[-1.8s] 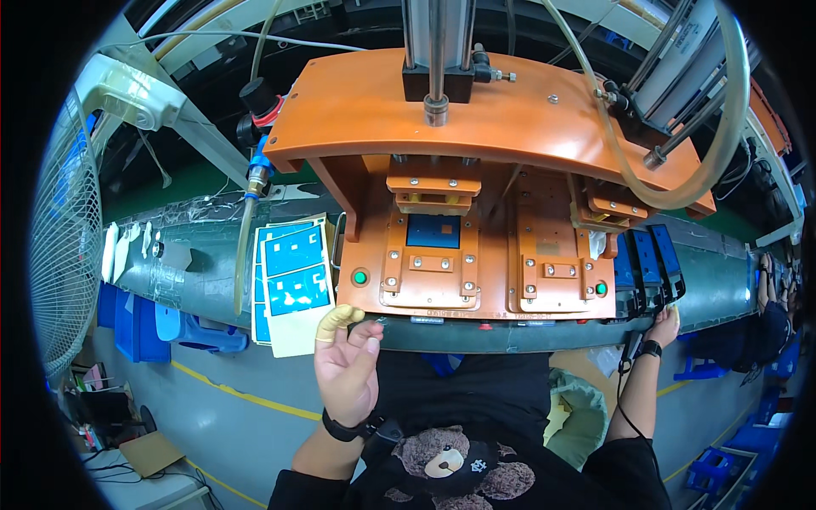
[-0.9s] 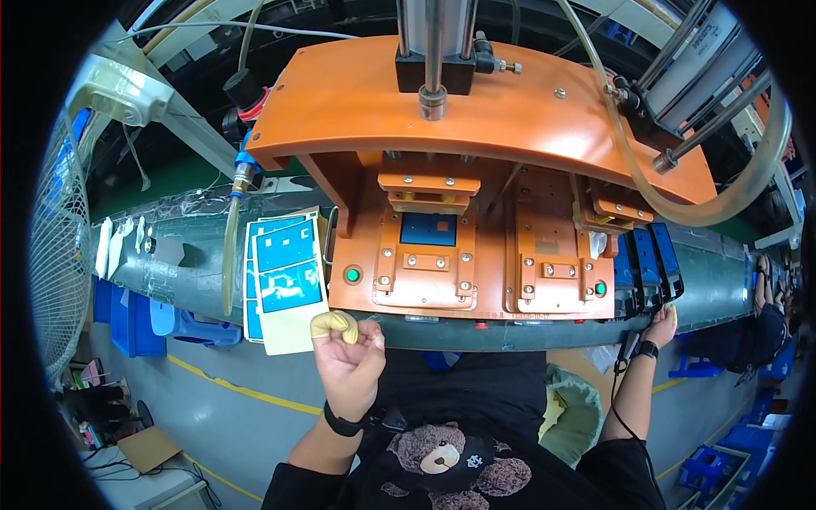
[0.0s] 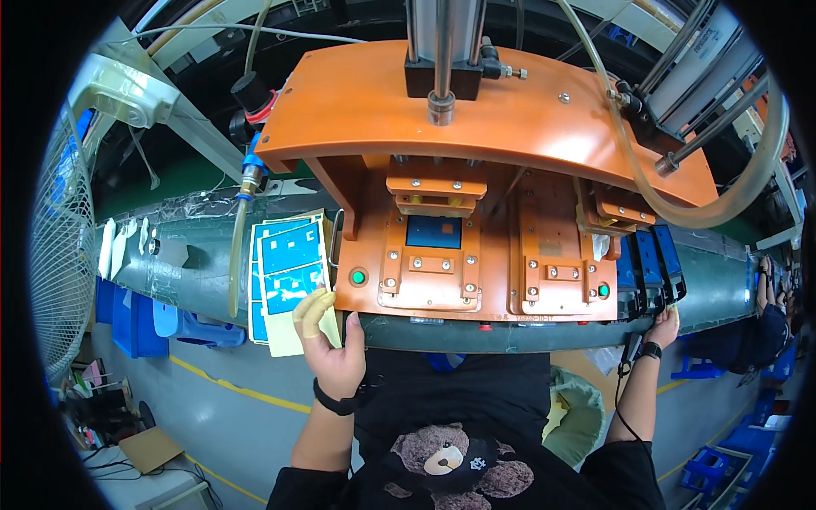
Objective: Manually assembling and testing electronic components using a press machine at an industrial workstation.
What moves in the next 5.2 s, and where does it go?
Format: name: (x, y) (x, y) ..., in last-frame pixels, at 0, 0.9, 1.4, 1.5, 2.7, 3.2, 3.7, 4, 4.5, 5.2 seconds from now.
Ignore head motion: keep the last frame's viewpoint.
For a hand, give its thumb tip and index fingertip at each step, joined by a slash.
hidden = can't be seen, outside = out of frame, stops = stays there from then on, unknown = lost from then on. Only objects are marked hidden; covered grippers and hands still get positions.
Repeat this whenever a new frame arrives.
white wiping cloth: (600, 246) (600, 246) (606, 246) (607, 246) (455, 382) (461, 367) (470, 349) (450, 361) (459, 357) (450, 373)
left hand: (352, 318)/(333, 298) (349, 336)/(327, 313) (414, 367)/(415, 330) (408, 366)/(412, 329) (402, 410)/(449, 357) (407, 406)/(457, 363) (360, 381)/(433, 351) (354, 375)/(428, 339) (353, 369)/(417, 322) (360, 381)/(415, 327)
right hand: (671, 309)/(672, 305) (664, 320)/(669, 312) (602, 261)/(603, 253) (604, 258)/(605, 253) (475, 363)/(463, 353) (473, 355)/(466, 347) (486, 348)/(474, 335) (469, 364)/(454, 345) (472, 367)/(452, 348) (460, 372)/(447, 358)

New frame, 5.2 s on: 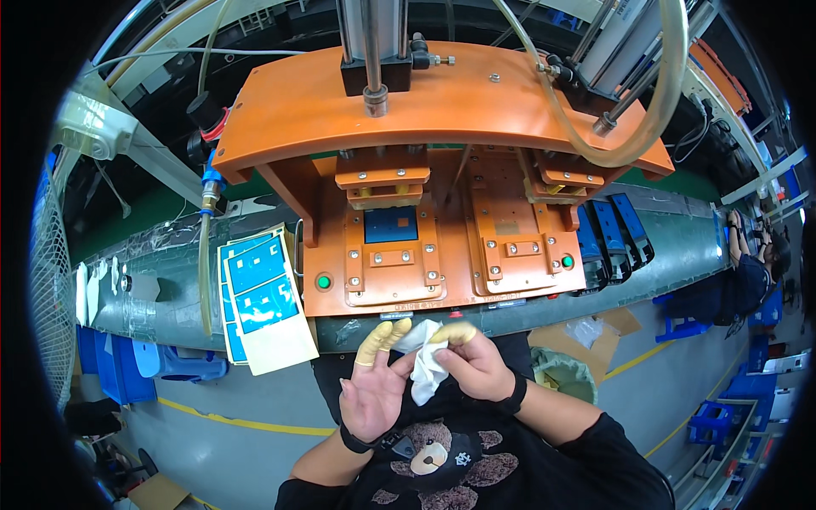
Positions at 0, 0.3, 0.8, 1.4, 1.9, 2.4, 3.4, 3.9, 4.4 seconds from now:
white wiping cloth: (425, 360) (424, 366) (424, 362) (442, 362) (438, 349) (436, 358) (436, 358) (443, 365) (573, 226)
left hand: (339, 382)/(385, 323) (352, 388)/(398, 325) (349, 392)/(397, 320) (358, 397)/(417, 325) (310, 372)/(381, 317) unknown
right hand: (438, 361)/(423, 349) (427, 350)/(420, 339) (426, 349)/(418, 337) (445, 333)/(433, 340) (448, 342)/(433, 324) (438, 333)/(431, 340) (445, 329)/(438, 340) (441, 354)/(431, 346) (580, 245)/(586, 211)

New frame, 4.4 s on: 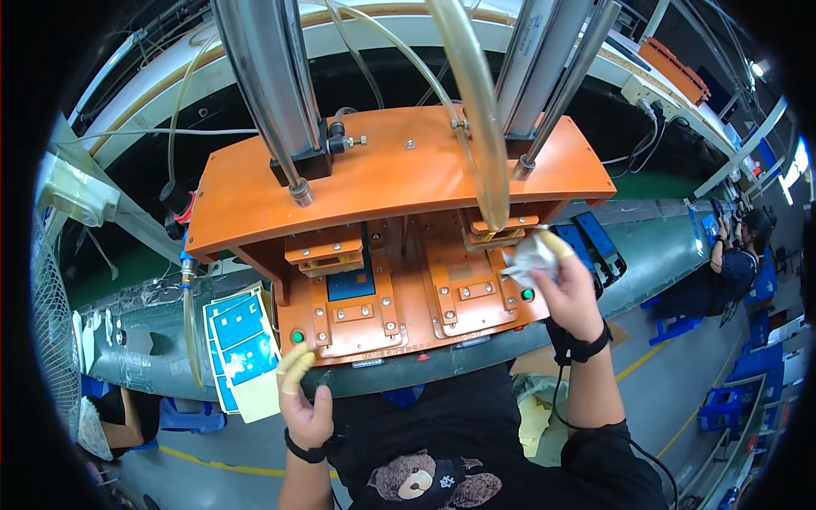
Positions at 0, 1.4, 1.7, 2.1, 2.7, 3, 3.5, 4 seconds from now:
white wiping cloth: (528, 259) (513, 245) stops
left hand: (325, 386)/(310, 357) (281, 343)/(269, 325) (284, 344)/(267, 326) (279, 345)/(260, 329) (280, 349)/(259, 334) (281, 347)/(258, 333) (274, 351)/(264, 338) (268, 349)/(262, 335)
right hand: (534, 277)/(537, 243) (563, 302)/(574, 290) (561, 302)/(572, 287) (566, 297)/(575, 287) (583, 249)/(585, 248) (534, 196)/(537, 196) (531, 193)/(530, 189) (573, 306)/(603, 285)

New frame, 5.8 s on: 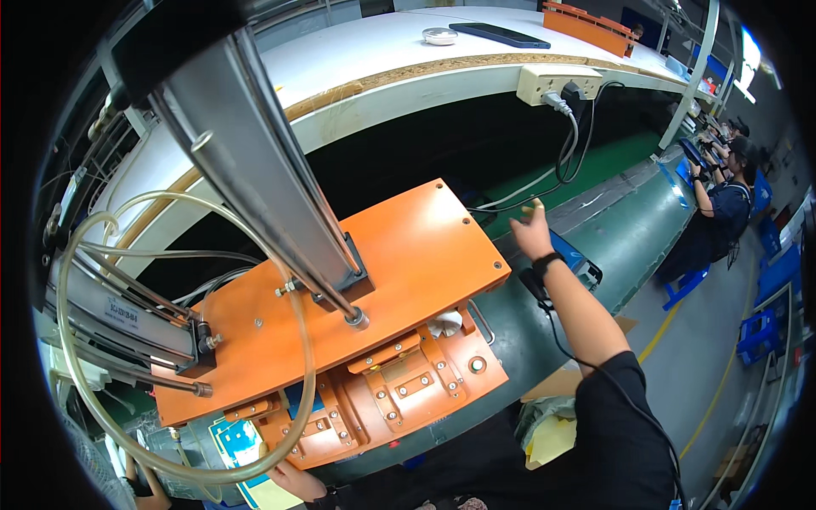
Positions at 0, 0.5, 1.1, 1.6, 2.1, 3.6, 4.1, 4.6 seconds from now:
black phone frame with blue film: (573, 260) (569, 259) (559, 237) (534, 202) (500, 192) hidden hidden hidden
left hand: (271, 456)/(266, 444) (273, 451)/(268, 437) (275, 451)/(270, 438) (274, 454)/(266, 442) (273, 460)/(262, 449) (276, 451)/(266, 438) (282, 452)/(270, 439) (287, 453)/(274, 438)
right hand: (510, 220)/(532, 198) (588, 299)/(598, 288) (572, 263)/(575, 264) (550, 226)/(556, 230) (502, 218)/(507, 217) (497, 359)/(495, 337) (499, 355)/(497, 336) (503, 355)/(500, 332)

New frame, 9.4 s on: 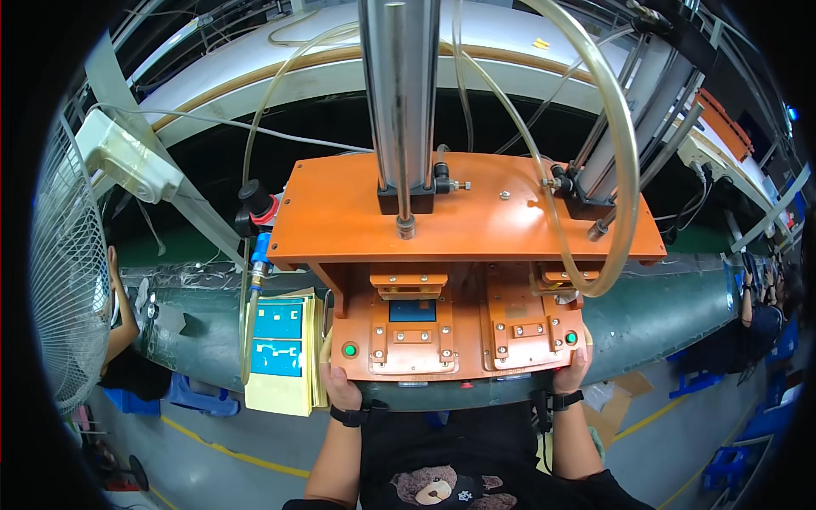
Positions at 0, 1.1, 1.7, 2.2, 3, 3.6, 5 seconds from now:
bare black phone frame: hidden (694, 238) (694, 238) (694, 238) (694, 238) (694, 238) (567, 402)
left hand: (335, 367)/(335, 335) (320, 364)/(331, 340) (312, 362)/(320, 338) (309, 362)/(317, 338) (308, 363)/(318, 337) (298, 370)/(309, 342) (462, 484)/(463, 439)
right hand: (581, 348)/(579, 323) (574, 347)/(574, 323) (569, 347)/(572, 323) (567, 347)/(571, 323) (567, 348)/(572, 324) (611, 248)/(630, 241) (547, 464)/(511, 422)

